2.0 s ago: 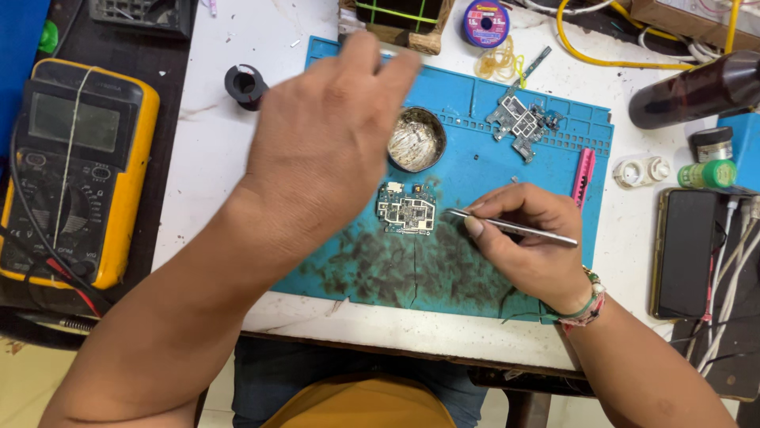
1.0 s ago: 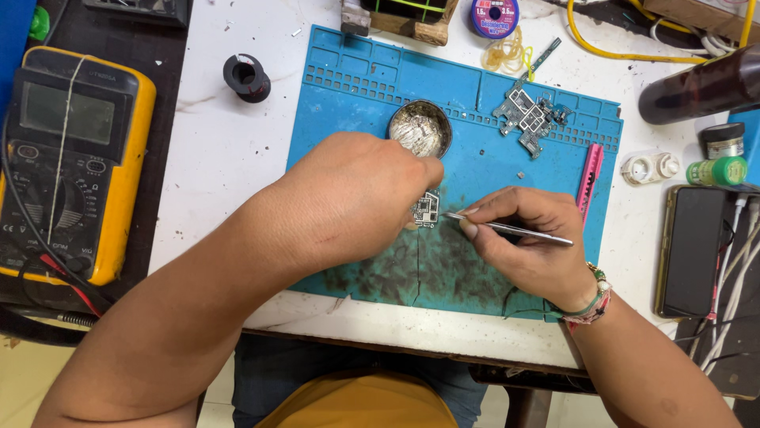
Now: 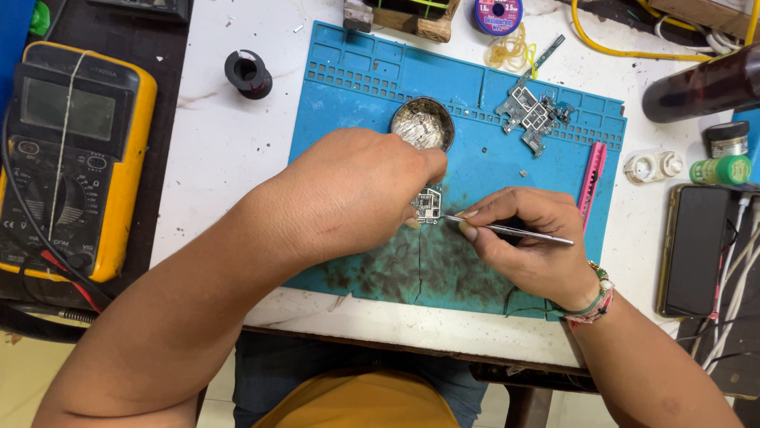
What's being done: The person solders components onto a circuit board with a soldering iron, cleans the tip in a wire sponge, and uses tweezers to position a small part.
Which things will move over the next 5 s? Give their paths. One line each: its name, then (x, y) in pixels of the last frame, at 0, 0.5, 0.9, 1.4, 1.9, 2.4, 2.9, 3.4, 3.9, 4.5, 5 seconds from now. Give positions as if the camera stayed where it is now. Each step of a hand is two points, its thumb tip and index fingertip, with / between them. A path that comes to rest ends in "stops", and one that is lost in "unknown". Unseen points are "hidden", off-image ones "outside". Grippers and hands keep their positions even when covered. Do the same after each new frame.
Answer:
metal tweezers: (509, 231) (513, 225) (502, 234) (503, 231) (491, 240) (486, 242) (483, 245) (480, 252) (479, 253) (478, 250) (495, 249)
left hand: (409, 215)/(415, 181) (387, 238)/(409, 183) (390, 242)/(409, 191) (392, 245)/(410, 190) (392, 245)/(412, 191) (392, 245)/(411, 192) (391, 247)/(410, 191) (391, 243)/(412, 189) (383, 243)/(416, 188) (392, 242)/(415, 189) (389, 240)/(411, 190)
right hand: (475, 233)/(472, 224) (477, 221)/(478, 214) (472, 229)/(471, 221) (471, 231)/(466, 220) (464, 243)/(459, 233) (458, 245)/(453, 233) (454, 248)/(450, 236) (450, 256)/(445, 242) (450, 256)/(444, 244) (449, 260)/(445, 241) (461, 250)/(463, 243)

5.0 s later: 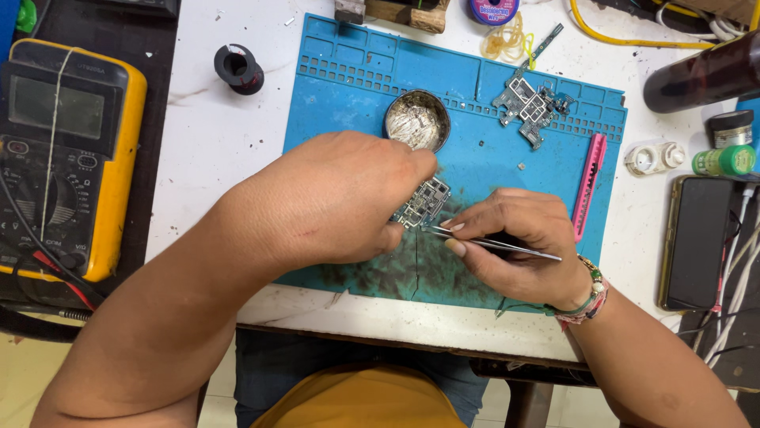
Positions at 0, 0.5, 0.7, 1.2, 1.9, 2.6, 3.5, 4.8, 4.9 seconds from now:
left hand: (385, 235)/(407, 184) (384, 238)/(404, 199) (385, 236)/(401, 199) (387, 234)/(402, 199) (388, 237)/(402, 197) stops
right hand: (459, 245)/(461, 238) (461, 245)/(458, 237) (459, 246)/(454, 237) (458, 246)/(453, 237) (457, 251)/(450, 240) (456, 250)/(450, 239) (453, 248)/(445, 237) stops

